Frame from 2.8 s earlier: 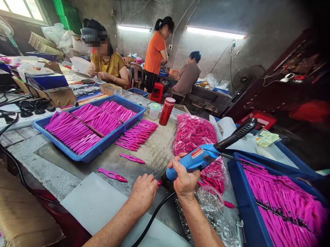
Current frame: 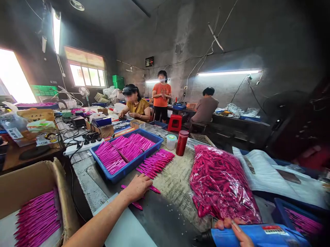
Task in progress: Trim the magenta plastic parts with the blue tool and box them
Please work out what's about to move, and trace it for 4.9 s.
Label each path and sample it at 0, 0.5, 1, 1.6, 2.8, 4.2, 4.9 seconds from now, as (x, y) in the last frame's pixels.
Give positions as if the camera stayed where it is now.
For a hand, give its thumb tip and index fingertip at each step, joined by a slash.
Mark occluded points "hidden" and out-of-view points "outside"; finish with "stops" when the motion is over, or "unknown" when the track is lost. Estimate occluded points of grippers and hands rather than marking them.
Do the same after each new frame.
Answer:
blue electric screwdriver: hidden (257, 236) (256, 235) (255, 236) (254, 236) (231, 214) (202, 194)
magenta plastic tweezer-shaped part: (150, 187) (161, 195) (163, 204) (162, 201) (167, 213) stops
left hand: (150, 187)/(149, 189) (159, 196)/(159, 200) (158, 205)/(160, 211) (158, 203)/(160, 209) (164, 215)/(162, 222) (165, 217)/(164, 223) (166, 219)/(168, 223)

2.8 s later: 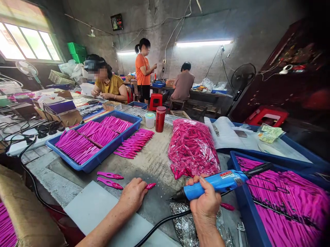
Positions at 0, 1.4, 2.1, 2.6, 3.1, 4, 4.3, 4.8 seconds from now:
blue electric screwdriver: (214, 185) (198, 174) (175, 164) (174, 163) (162, 161) (193, 172) (193, 172) (196, 173)
right hand: (201, 177)/(203, 178) (181, 172)/(186, 170) (159, 165)/(166, 161) (158, 164)/(166, 161) (146, 165)/(152, 162) (174, 169)/(182, 167) (175, 169)/(182, 167) (179, 170)/(185, 169)

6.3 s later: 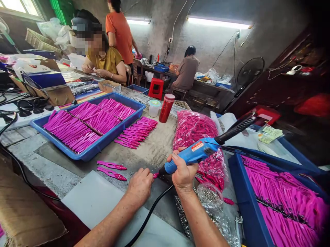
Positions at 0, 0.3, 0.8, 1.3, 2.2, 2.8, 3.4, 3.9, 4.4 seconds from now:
blue electric screwdriver: (193, 154) (186, 149) (181, 148) (162, 136) (226, 187) hidden hidden (223, 185) (223, 184)
magenta plastic tweezer-shaped part: (152, 178) (151, 178) (151, 178) (151, 178) (112, 175) (115, 167) stops
magenta plastic tweezer-shaped part: hidden hidden hidden hidden hidden (118, 148) (125, 151) (125, 155) (147, 173)
left hand: (150, 178)/(150, 182) (150, 178)/(151, 183) (150, 178)/(151, 184) (152, 178)/(151, 183) (116, 171)/(116, 177) (121, 155)/(123, 156) (128, 152)/(126, 154) (127, 156)/(126, 160) (145, 174)/(146, 176)
right hand: (175, 154)/(180, 151) (169, 151)/(174, 149) (165, 150)/(170, 147) (151, 145)/(156, 143) (205, 179)/(210, 177) unknown

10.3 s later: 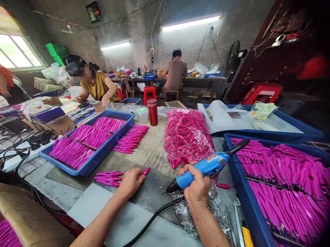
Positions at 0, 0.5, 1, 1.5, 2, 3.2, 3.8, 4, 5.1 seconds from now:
blue electric screwdriver: (204, 168) (203, 169) (203, 168) (203, 168) (204, 169) (161, 147) (161, 146) (161, 147) (173, 152)
right hand: (191, 165)/(194, 165) (191, 165)/(194, 164) (191, 165)/(194, 164) (191, 165)/(193, 165) (191, 165)/(193, 165) (147, 150)/(154, 147) (148, 151)/(155, 147) (147, 151)/(154, 147) (156, 153)/(164, 149)

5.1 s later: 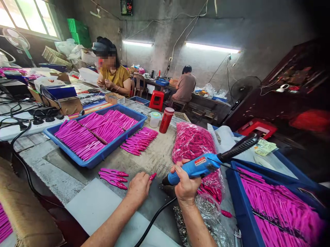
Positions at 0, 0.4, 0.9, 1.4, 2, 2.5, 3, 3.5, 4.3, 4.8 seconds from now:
blue electric screwdriver: (195, 168) (204, 176) (204, 176) (205, 176) (204, 176) (204, 177) (205, 176) (204, 176) (189, 160) (184, 158)
left hand: (148, 180)/(148, 184) (152, 180)/(152, 183) (153, 179)/(152, 183) (152, 177)/(150, 182) (153, 179)/(151, 183) (152, 181)/(150, 186) (151, 182)/(149, 187) (151, 184)/(149, 188) (153, 185)/(152, 190) (153, 185)/(152, 191)
right hand: (178, 165)/(184, 162) (189, 171)/(193, 170) (190, 171)/(194, 170) (192, 172)/(194, 171) (192, 171)/(194, 171) (192, 172)/(193, 171) (193, 171)/(194, 171) (193, 171)/(194, 171) (174, 159)/(178, 158) (170, 158)/(175, 157)

